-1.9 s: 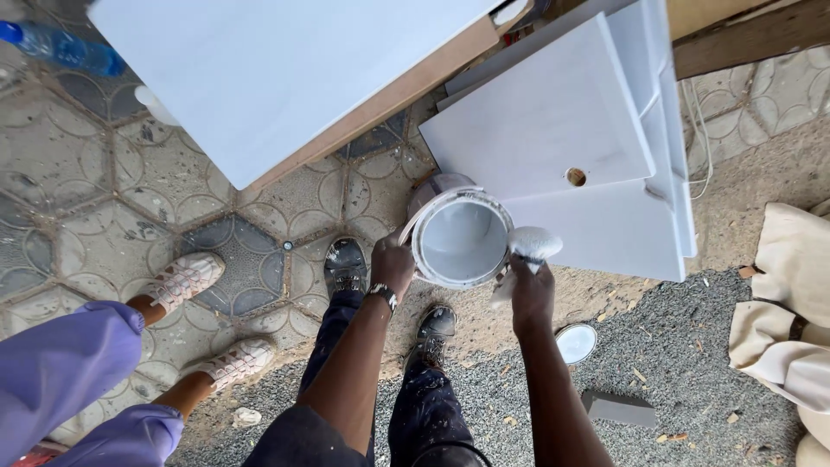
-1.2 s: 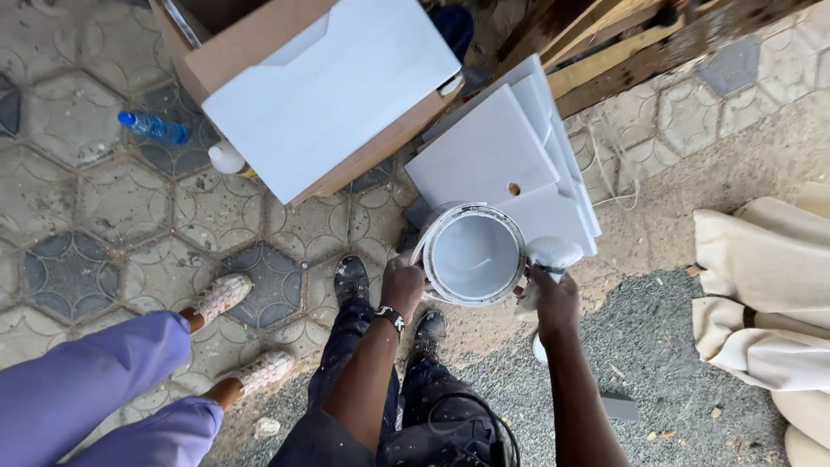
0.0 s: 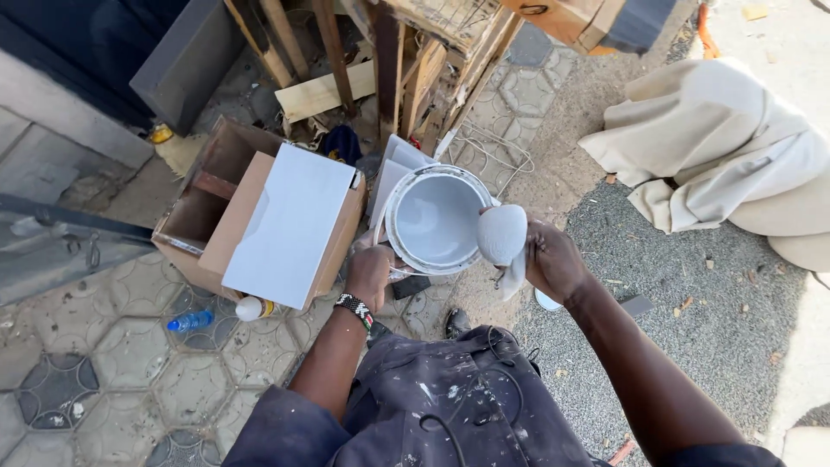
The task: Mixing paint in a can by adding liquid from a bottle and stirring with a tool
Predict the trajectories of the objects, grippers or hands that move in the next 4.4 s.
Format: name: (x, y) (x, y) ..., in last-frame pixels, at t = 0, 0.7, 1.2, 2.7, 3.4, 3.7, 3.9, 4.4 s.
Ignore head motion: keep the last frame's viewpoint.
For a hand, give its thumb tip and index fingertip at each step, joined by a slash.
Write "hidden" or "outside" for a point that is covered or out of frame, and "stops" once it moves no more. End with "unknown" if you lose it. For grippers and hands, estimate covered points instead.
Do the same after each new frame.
white paint can: (437, 219) (455, 227) (475, 232) (462, 227) (458, 230) (459, 232) (461, 230) (471, 200)
white cloth-wrapped sponge pad: (502, 236) (535, 250) (526, 251) (496, 244) (489, 244) (483, 243) (489, 241) (507, 200)
left hand: (395, 258)/(386, 223) (400, 268)/(389, 236) (427, 274)/(422, 236) (421, 269)/(417, 226) (417, 270)/(415, 233) (416, 273)/(415, 237) (419, 270)/(413, 239) (440, 246)/(426, 215)
right hand: (527, 218)/(499, 211) (552, 238)/(526, 234) (533, 235)/(515, 239) (501, 220)/(491, 219) (504, 225)/(496, 212) (489, 238)/(492, 223) (501, 229)/(500, 217) (525, 191)/(511, 182)

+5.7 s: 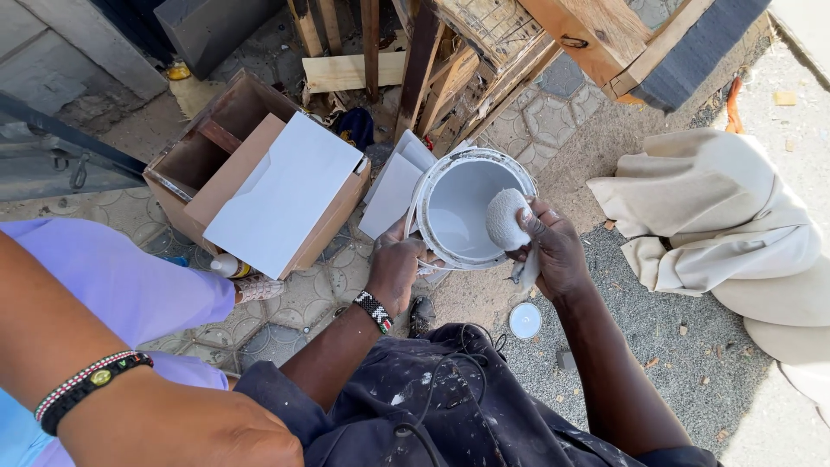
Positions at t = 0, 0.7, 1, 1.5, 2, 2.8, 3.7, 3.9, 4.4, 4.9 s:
white paint can: (473, 209) (486, 205) (475, 215) (464, 221) (426, 244) (171, 318) (103, 370) (107, 365) (230, 316) (232, 302)
white cloth-wrapped sponge pad: (508, 221) (523, 219) (542, 225) (552, 229) (505, 230) (310, 314) (182, 324) (154, 332) (255, 299) (263, 273)
left hand: (432, 255)/(424, 208) (441, 253)/(427, 210) (416, 262)/(399, 223) (417, 259)/(398, 222) (382, 284)/(367, 236) (186, 355)/(182, 303) (134, 402)/(142, 384) (126, 400)/(137, 383) (227, 321)/(228, 324) (236, 264)/(214, 238)
right hand: (518, 211)/(507, 206) (542, 209)/(524, 198) (566, 215)/(548, 198) (583, 225)/(567, 206) (532, 228)/(522, 207) (326, 308)/(314, 298) (172, 347)/(186, 323) (136, 341)/(139, 351) (247, 312)/(246, 313) (252, 282)/(259, 280)

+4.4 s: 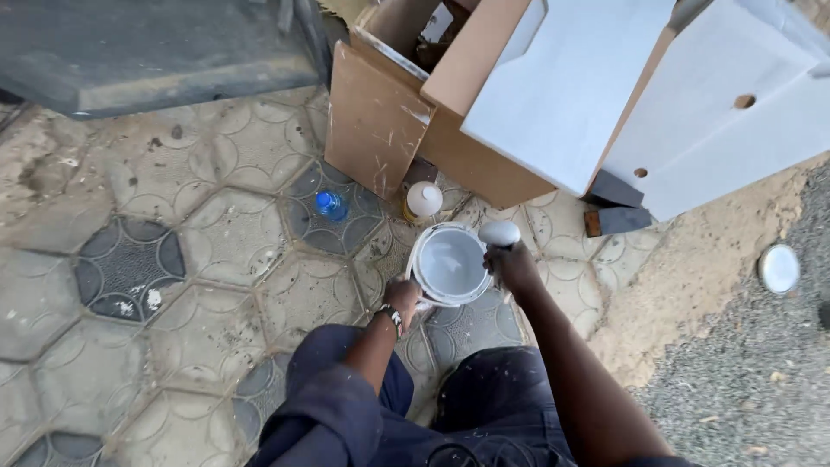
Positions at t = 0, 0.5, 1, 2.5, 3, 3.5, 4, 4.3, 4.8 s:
white cloth-wrapped sponge pad: (499, 235) (489, 199) (493, 196) (467, 217) (465, 214) (457, 212) (456, 213) stops
plastic bottle with yellow label: (421, 202) (421, 202) (419, 188) (449, 222) (447, 217) (441, 211) (440, 209) stops
small white bottle cap: (428, 195) (428, 195) (416, 175) (426, 178) (422, 177) (417, 179) (417, 181) (413, 173) (394, 180)
left hand: (421, 278)/(414, 284) (425, 197)/(397, 161) (426, 175)/(419, 162) (453, 156)/(437, 152) (450, 158)/(436, 151) (435, 162)/(430, 166) (426, 172)/(425, 167) (428, 156)/(413, 161) (401, 155)/(403, 160)
right hand: (488, 254)/(485, 257) (475, 214)/(478, 212) (467, 197)/(472, 213) (432, 227)/(450, 212) (434, 231)/(457, 197) (435, 226)/(459, 185) stops

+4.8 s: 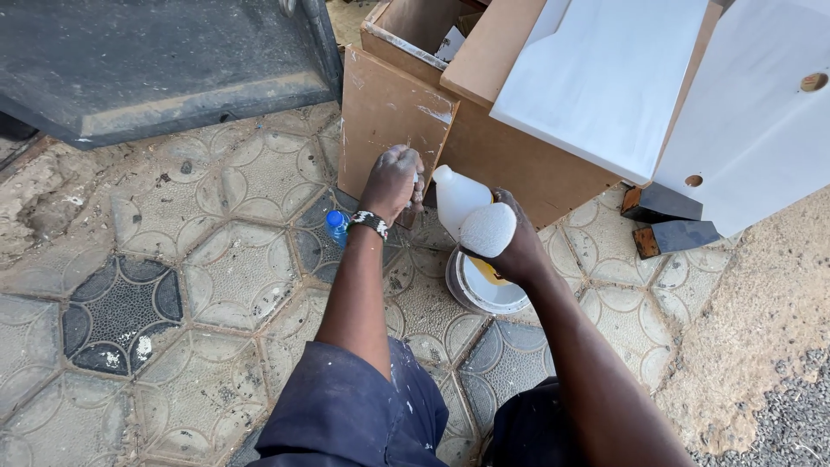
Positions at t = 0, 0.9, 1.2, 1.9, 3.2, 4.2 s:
white cloth-wrapped sponge pad: (488, 230) (493, 226) (495, 226) (494, 228) (467, 243) (461, 239)
plastic bottle with yellow label: (468, 218) (474, 226) (476, 227) (473, 225) (448, 227) (443, 222)
left hand: (421, 161)/(424, 169) (458, 160)/(460, 161) (462, 160)/(463, 174) (441, 154)/(447, 174) (435, 142)/(421, 183) (426, 149)/(415, 182)
right hand: (461, 249)/(489, 193) (463, 243)/(495, 192) (465, 244)/(498, 194) (463, 248)/(490, 198) (453, 258)/(465, 198) (449, 251)/(460, 196)

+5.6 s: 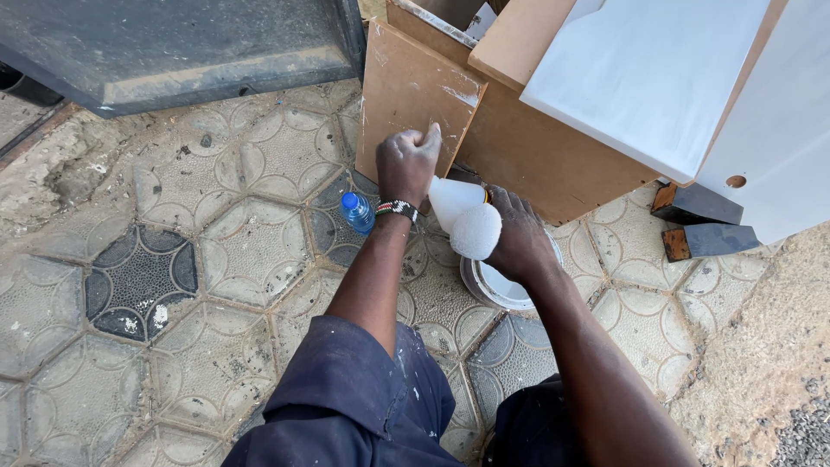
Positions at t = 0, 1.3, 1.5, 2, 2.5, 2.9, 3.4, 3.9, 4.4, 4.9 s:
white cloth-wrapped sponge pad: (475, 231) (585, 283) (589, 302) (584, 308) (590, 307) (591, 308) (595, 308) (596, 307) stops
plastic bottle with yellow label: (462, 210) (570, 264) (575, 284) (579, 289) (583, 287) stops
small white bottle cap: hidden (483, 203) (492, 206) (483, 209) (487, 207) (490, 206) (492, 205) (496, 206) (495, 210) (509, 217)
left hand: (433, 125)/(431, 158) (494, 183)/(502, 179) (507, 186)/(513, 182) (495, 194)/(500, 180) (499, 191)/(505, 183) (502, 188)/(507, 181) (502, 185)/(510, 186) (510, 180)/(507, 189) (518, 199)/(511, 196) (520, 220)/(520, 209)
right hand: (470, 245)/(485, 187) (564, 297)/(593, 244) (578, 322)/(599, 266) (576, 328)/(605, 273) (584, 326)/(612, 274) (586, 326)/(613, 277) (591, 327)/(617, 276) (594, 325)/(619, 279) (580, 313)/(613, 274) (582, 326)/(614, 276)

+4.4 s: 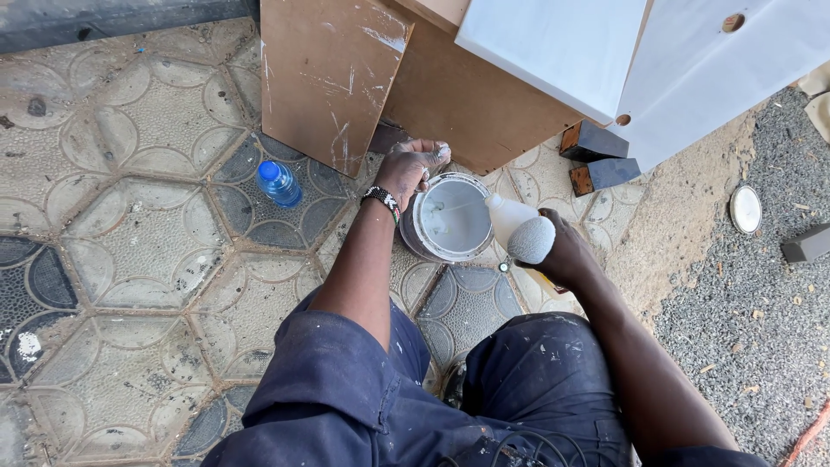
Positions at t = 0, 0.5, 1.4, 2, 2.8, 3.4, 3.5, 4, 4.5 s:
white cloth-wrapped sponge pad: (530, 240) (528, 242) (531, 238) (528, 235) (505, 239) (429, 193) (423, 195) (424, 174) (401, 178)
plastic bottle with yellow label: (519, 226) (518, 229) (518, 225) (511, 220) (490, 212) (414, 174) (410, 175) (397, 191) (391, 178)
small white bottle cap: (429, 166) (440, 172) (443, 178) (476, 180) (422, 149) (374, 122) (374, 120) (374, 103) hidden
left hand: (451, 152)/(443, 151) (451, 174)/(449, 163) (450, 180)/(449, 167) (482, 183)/(481, 166) (466, 187)/(467, 184) (358, 73)/(387, 99) (371, 74)/(393, 93) (364, 72)/(381, 80) (374, 93)/(359, 92)
right hand: (518, 256)/(540, 216) (518, 266)/(540, 218) (514, 259)/(539, 216) (499, 255)/(530, 204) (502, 247)/(513, 188) (417, 209)/(444, 153) (413, 212)/(440, 156) (384, 203)/(408, 179) (370, 200)/(411, 149)

